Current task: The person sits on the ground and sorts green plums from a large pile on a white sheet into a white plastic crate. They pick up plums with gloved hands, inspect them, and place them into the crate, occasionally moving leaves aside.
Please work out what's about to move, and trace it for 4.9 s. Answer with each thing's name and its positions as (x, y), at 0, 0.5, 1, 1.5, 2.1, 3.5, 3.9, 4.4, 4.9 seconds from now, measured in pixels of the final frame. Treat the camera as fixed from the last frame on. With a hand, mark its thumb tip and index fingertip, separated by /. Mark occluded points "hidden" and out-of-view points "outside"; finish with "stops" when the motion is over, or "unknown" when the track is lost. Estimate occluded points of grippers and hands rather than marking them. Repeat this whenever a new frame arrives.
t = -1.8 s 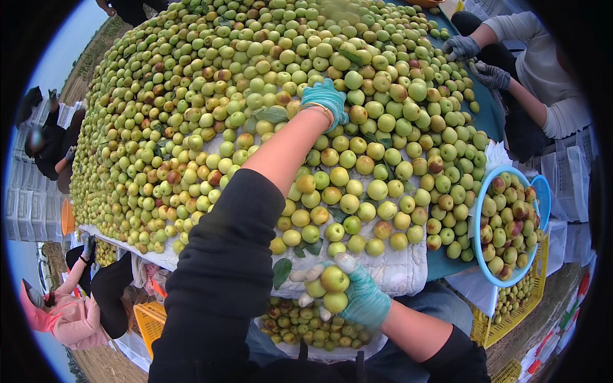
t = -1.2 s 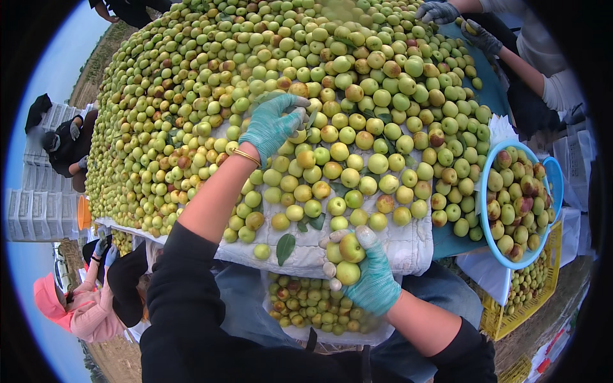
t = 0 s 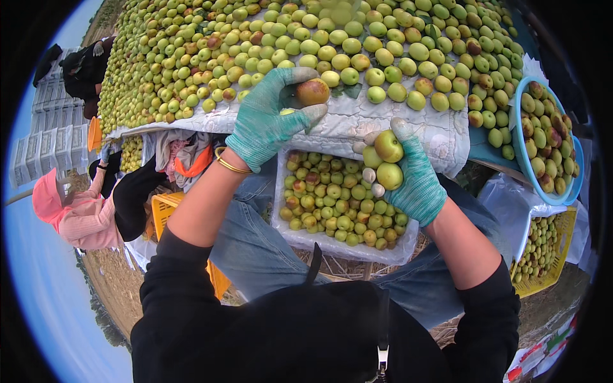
handful of green plums: (385, 160) (346, 206) hidden hidden hidden hidden hidden hidden hidden
red-brown plum: (312, 92) (292, 175) (292, 174) (285, 177) (285, 177) hidden hidden hidden hidden
left hand: (316, 118)/(308, 83) (293, 183)/(291, 164) (290, 183)/(292, 164) (245, 171)/(236, 154) (250, 175)/(243, 153) (285, 174)/(277, 158) (203, 110)/(225, 92) (309, 99)/(323, 95) (270, 93)/(292, 89)
right hand: (399, 123)/(369, 143) (334, 218)/(339, 196) (319, 177)/(322, 156) (326, 200)/(334, 180) (328, 222)/(335, 204) (252, 75)/(253, 68) (204, 78)/(210, 73) (174, 118)/(166, 109) (221, 49)/(211, 43)

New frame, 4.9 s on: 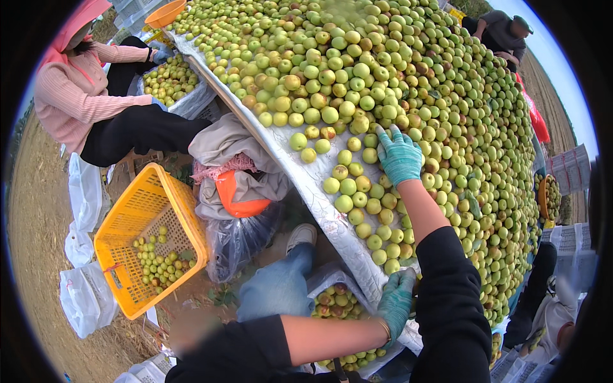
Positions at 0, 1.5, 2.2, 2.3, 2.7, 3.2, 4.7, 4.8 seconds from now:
handful of red-blushed plums: hidden (423, 292) (429, 294) (428, 303) (430, 313) (427, 331) (406, 315) (410, 315)
left hand: (408, 272)/(413, 274) (427, 284)/(423, 286) (426, 263)/(435, 271) (427, 273)/(433, 282) (431, 284)/(432, 296) (429, 307)/(434, 314) (401, 294)/(405, 302) (415, 319)/(412, 299)
right hand: (383, 147)/(383, 129) (441, 146)/(443, 144) (444, 212)/(435, 199) (419, 184)/(418, 171) (406, 186)/(406, 163) (423, 150)/(435, 142) (437, 119)/(441, 113) (439, 133)/(444, 123)

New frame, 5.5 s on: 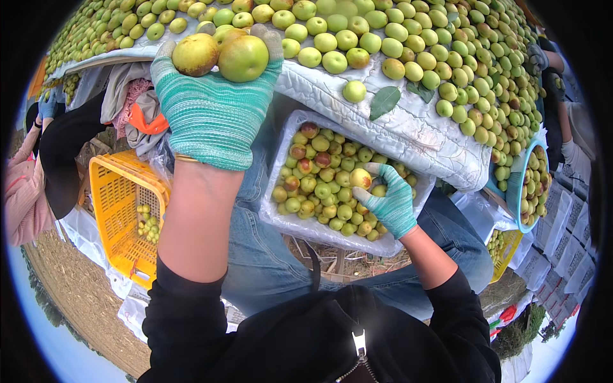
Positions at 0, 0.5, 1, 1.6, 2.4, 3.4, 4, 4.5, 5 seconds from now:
handful of red-blushed plums: (222, 55) (213, 79) (318, 103) (442, 174) (511, 246) hidden hidden hidden hidden
yellow plum with red blush: (361, 179) (321, 173) hidden hidden hidden hidden hidden hidden hidden
left hand: (180, 41)/(220, 14) (209, 50)/(207, 54) (295, 55)/(328, 68) (414, 96)/(412, 87) (377, 107)/(368, 93) (446, 60)/(444, 38) (494, 59)/(494, 44) (499, 74)/(505, 67) (502, 62)/(514, 55)
right hand: (355, 187)/(367, 162) (315, 184)/(329, 169) (406, 169)/(384, 143) (472, 183)/(469, 157) (513, 263)/(518, 245) (520, 243)/(516, 221) (457, 137)/(448, 132) (463, 119)/(455, 121) (457, 130)/(447, 131)

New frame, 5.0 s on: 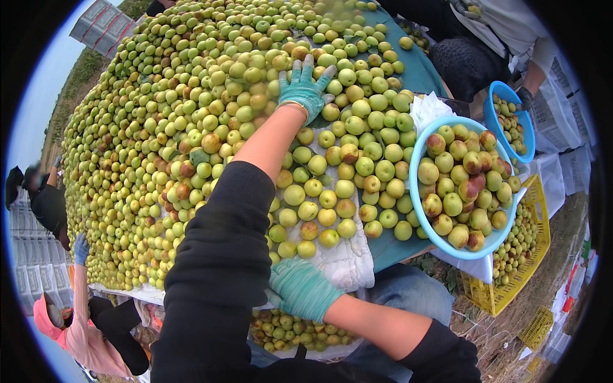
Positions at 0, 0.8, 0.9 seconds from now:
green plum: hidden (331, 69) (331, 93)
left hand: (330, 96)/(331, 68) (346, 77)/(346, 67) (348, 95)/(348, 87)
right hand: (263, 288)/(271, 283) (319, 233)/(310, 222) (341, 207)/(324, 196)

